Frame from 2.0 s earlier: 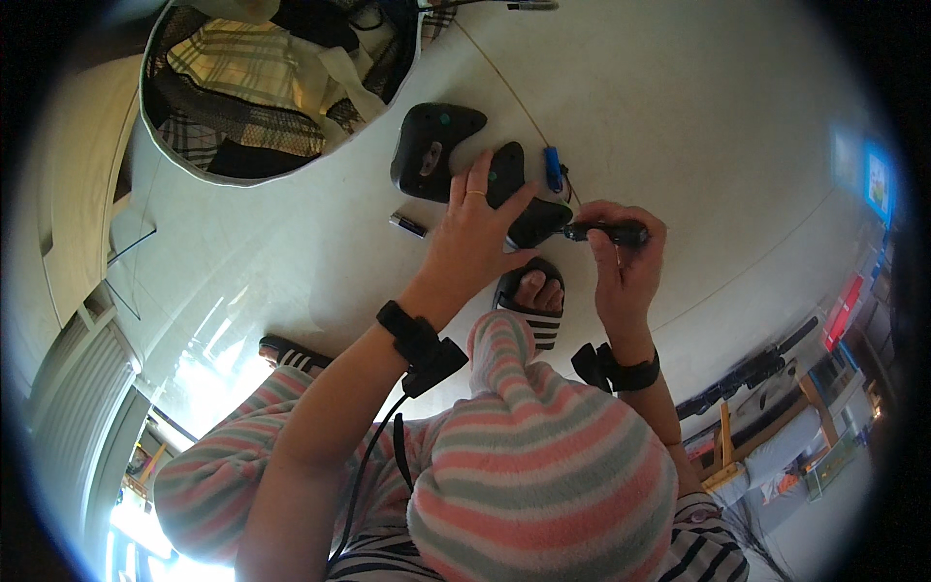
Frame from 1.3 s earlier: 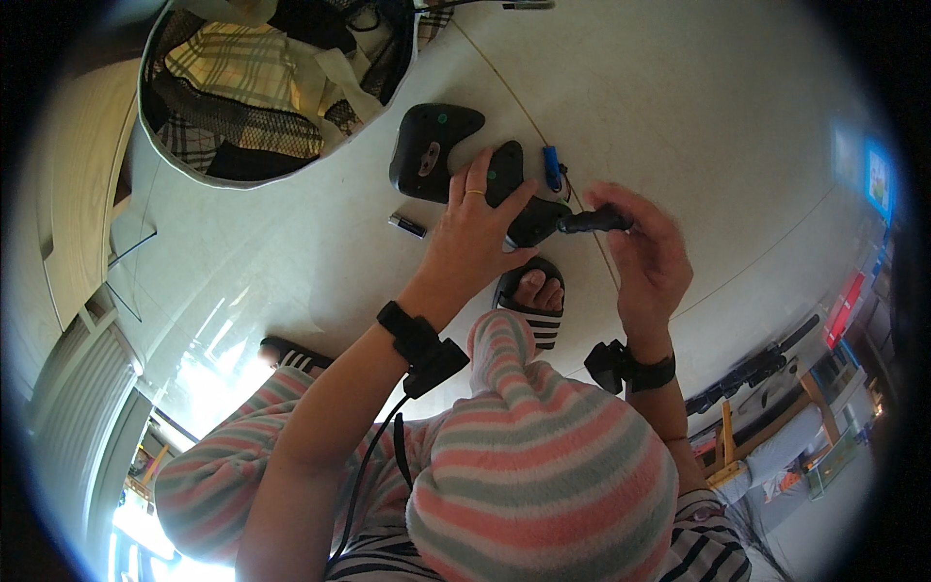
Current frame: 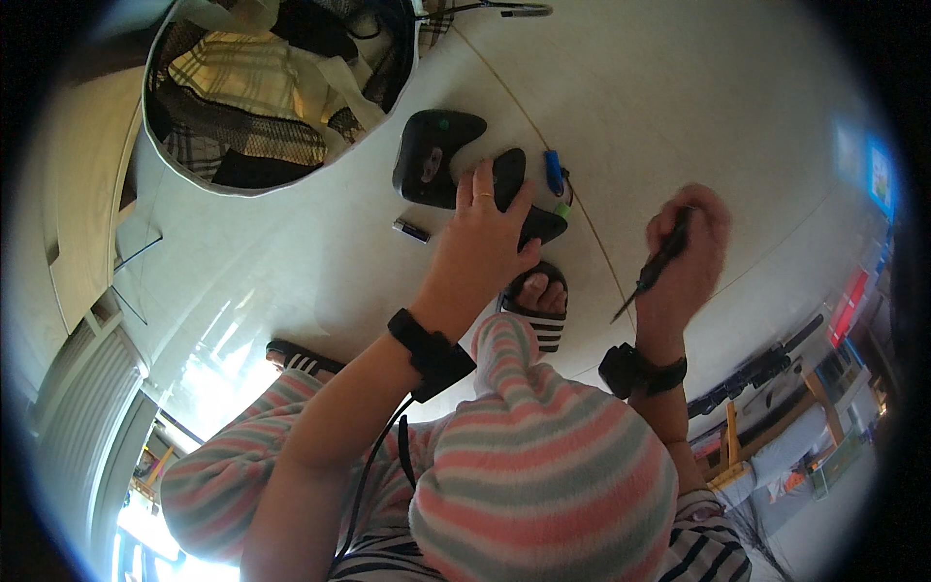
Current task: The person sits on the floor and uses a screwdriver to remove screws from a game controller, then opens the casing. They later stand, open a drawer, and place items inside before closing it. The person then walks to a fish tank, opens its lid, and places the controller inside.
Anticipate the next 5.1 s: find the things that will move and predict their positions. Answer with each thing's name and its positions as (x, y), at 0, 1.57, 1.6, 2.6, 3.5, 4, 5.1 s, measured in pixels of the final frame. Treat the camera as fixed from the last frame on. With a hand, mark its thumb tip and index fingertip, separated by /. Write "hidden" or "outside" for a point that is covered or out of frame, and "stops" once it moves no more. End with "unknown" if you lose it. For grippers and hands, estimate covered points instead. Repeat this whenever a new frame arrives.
black game controller: (524, 204) (552, 181) (552, 181) (542, 197) (524, 194) (585, 177) (556, 172)
black and green screwdriver: (658, 262) hidden hidden hidden hidden hidden (578, 288)
red AA battery: hidden (526, 182) (538, 182) (519, 208) (492, 198) (479, 194) hidden
left hand: (529, 241)/(530, 185) (527, 198)/(512, 176) (527, 196)/(511, 176) (528, 218)/(516, 174) (515, 209)/(505, 176) (480, 208)/(478, 174) (526, 219)/(551, 186)
right hand: (676, 209)/(673, 190) (564, 218)/(575, 201) (565, 218)/(574, 200) (550, 233)/(567, 206) (548, 251)/(560, 202) (591, 216)/(613, 190) (570, 217)/(582, 218)

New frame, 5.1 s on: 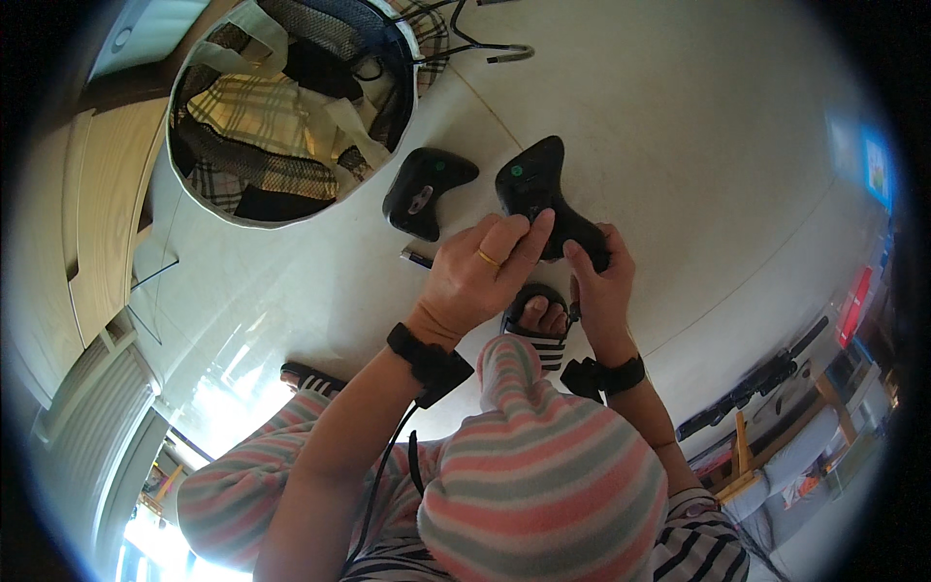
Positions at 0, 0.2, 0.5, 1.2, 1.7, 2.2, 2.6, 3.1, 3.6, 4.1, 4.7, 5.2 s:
black game controller: (550, 201) (539, 202) (541, 201) (551, 207) (525, 200) (525, 217) (531, 221) (532, 224) (515, 219) (495, 205) (503, 211) (504, 212)
black and green screwdriver: (575, 308) (575, 309) (575, 310) (576, 312) (605, 285) (621, 266) (618, 268) (620, 273) (596, 270) (589, 266) (591, 274) (588, 273)
black battery cover: (532, 218) (531, 217) (529, 216) (525, 213) (499, 208) hidden hidden hidden hidden hidden hidden hidden
left hand: (522, 247)/(543, 216) (517, 250)/(543, 210) (518, 253)/(548, 207) (531, 229)/(523, 159) (535, 228)/(482, 153) (540, 235)/(492, 184) (545, 241)/(499, 186) (547, 245)/(503, 190) (529, 238)/(484, 187) (510, 228)/(466, 173) stops
right hand: (565, 242)/(577, 242) (553, 252)/(566, 248) (555, 255)/(567, 251) (567, 250)/(578, 250) (620, 235)/(625, 220) (660, 260)/(685, 266) (655, 261)/(681, 265) (657, 268)/(684, 277) (610, 277)/(622, 263) (605, 270)/(619, 261) stops

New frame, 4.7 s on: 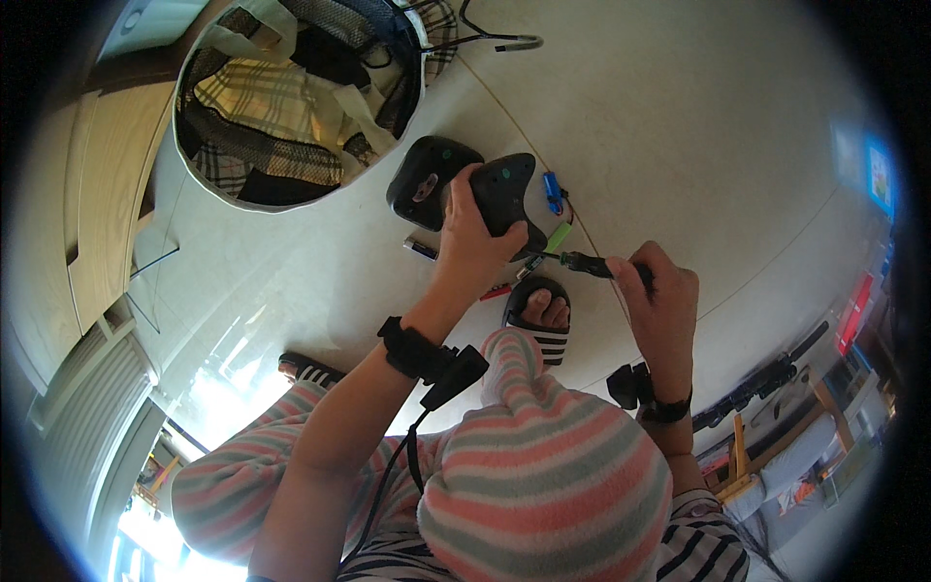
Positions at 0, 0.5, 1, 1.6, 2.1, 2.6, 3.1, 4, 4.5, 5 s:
black game controller: (508, 204) (509, 204) (509, 208) (504, 209) (506, 208) (504, 207) (502, 201) (502, 164) stops
black and green screwdriver: (596, 266) (594, 266) (595, 267) (588, 265) (586, 265) (586, 264) (584, 270) (596, 247) (585, 239) (530, 279)
green battery pack with wire: (557, 237) (557, 237) (557, 237) (557, 237) (557, 237) (557, 237) (557, 237) (557, 237) (578, 232) (519, 279)
black and silver AA battery: (420, 247) (420, 247) (420, 247) (420, 247) (420, 247) (420, 247) (420, 247) (420, 247) (420, 247) (400, 225)
dark AA battery with green band: (529, 266) (529, 266) (529, 266) (529, 266) (529, 266) (529, 266) (529, 266) (529, 266) (529, 266) (514, 280)
left hand: (517, 222)/(474, 164) (518, 226)/(475, 167) (520, 226)/(478, 170) (518, 226)/(477, 167) (519, 226)/(478, 170) (516, 224)/(476, 168) (515, 222)/(475, 164) (498, 300)/(499, 281) (431, 273)/(441, 251) (397, 243)/(406, 222)
right hand: (609, 265)/(630, 252) (610, 262)/(627, 251) (603, 270)/(624, 262) (597, 276)/(618, 257) (594, 280)/(615, 263) (598, 274)/(616, 265) (588, 281)/(604, 268) (572, 244)/(587, 246) (564, 238)/(575, 238) (551, 272)/(538, 253)

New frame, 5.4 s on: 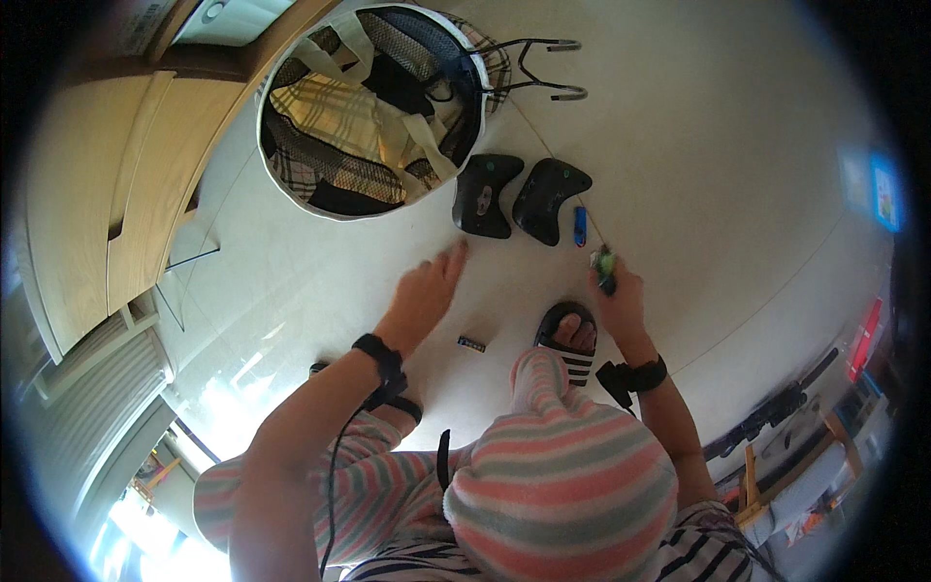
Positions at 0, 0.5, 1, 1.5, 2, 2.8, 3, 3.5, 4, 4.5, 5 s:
black and green screwdriver: (605, 276) (582, 240) (625, 280) hidden hidden hidden hidden outside outside hidden hidden
green battery pack with wire: (607, 263) (589, 225) (652, 275) hidden hidden hidden hidden hidden hidden hidden hidden
blue battery pack with wire: (580, 226) (573, 224) (599, 267) hidden hidden hidden hidden hidden hidden hidden outside
dark patterned AA battery: (471, 345) (482, 345) (449, 372) hidden hidden hidden hidden hidden hidden hidden hidden
left hand: (447, 286)/(453, 266) (482, 356)/(479, 347) (482, 328)/(479, 332) unknown
right hand: (586, 277)/(597, 263) (574, 252)/(594, 238) (594, 280)/(596, 297) unknown

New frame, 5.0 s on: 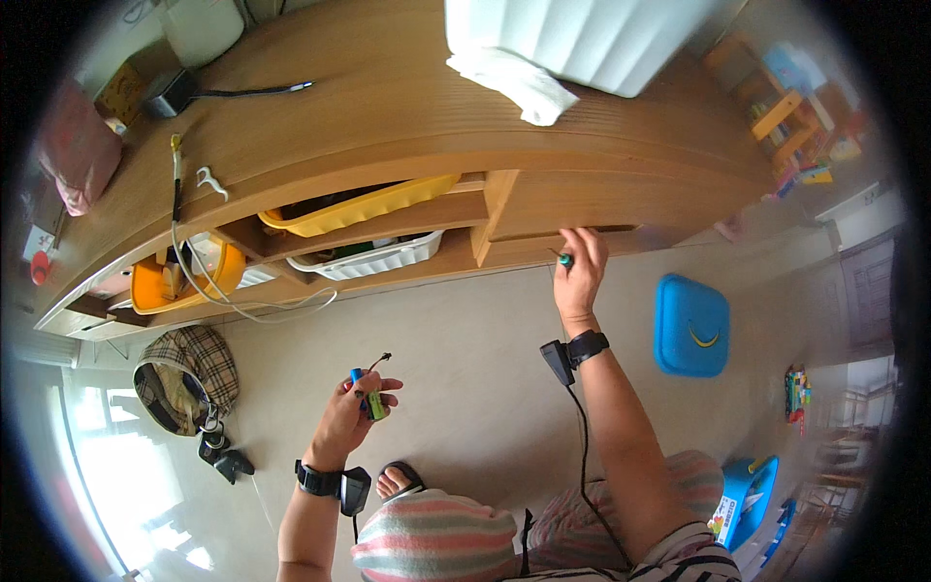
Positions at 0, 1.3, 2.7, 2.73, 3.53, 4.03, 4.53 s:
black and green screwdriver: (564, 260) (613, 354) hidden hidden hidden hidden hidden
green battery pack with wire: (374, 404) hidden (469, 370) (471, 368) (523, 345) (627, 330) (608, 351)
blue battery pack with wire: (356, 378) (499, 347) (451, 357) (453, 355) (496, 354) (605, 332) (585, 365)
red AA battery: hidden (491, 339) (438, 351) (438, 350) (454, 346) (531, 331) hidden
black and silver AA battery: hidden hidden hidden hidden (467, 333) (544, 318) hidden
wooden drawer: (570, 221) (610, 296) (602, 311) stops
left hand: (373, 375)/(378, 382) (504, 359)/(531, 335) (460, 345)/(474, 342) (459, 343)/(472, 338) (494, 350)/(492, 328) (565, 330)/(566, 310) (588, 345)/(586, 335)
right hand: (561, 249)/(565, 230) (602, 353)/(611, 338) (497, 382)/(500, 365) (483, 386)/(489, 363) (511, 359)/(501, 335) (613, 335)/(605, 326) (590, 358)/(587, 324)

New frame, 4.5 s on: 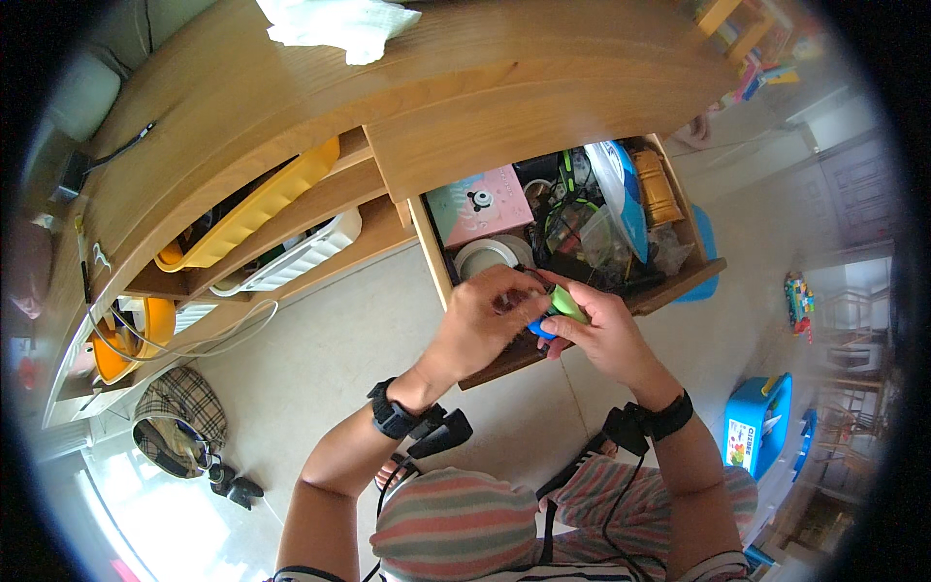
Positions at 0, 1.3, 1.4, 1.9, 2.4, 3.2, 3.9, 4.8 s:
green battery pack with wire: (567, 306) (444, 338) (444, 338) (449, 362) (401, 383) hidden hidden hidden
blue battery pack with wire: (543, 327) (412, 317) (413, 318) (417, 341) (370, 367) (312, 440) (312, 444) (284, 453)
pink and teal panda box: (479, 205) (478, 205) (479, 205) (510, 206) (602, 232) (344, 408) (339, 415) (310, 419)
left hand: (540, 305)/(537, 292) (429, 304)/(449, 314) (428, 308)/(450, 317) (436, 328)/(452, 334) (392, 353)/(406, 354) (328, 427)/(335, 425) (333, 437)/(335, 435) (285, 448)/(303, 437)
right hand: (546, 320)/(538, 277) (502, 196)/(503, 186) (502, 191)/(502, 181) (543, 165)/(527, 175) (664, 189)/(639, 208) (342, 387)/(345, 370) (349, 403)/(348, 394) (338, 381)/(340, 364)

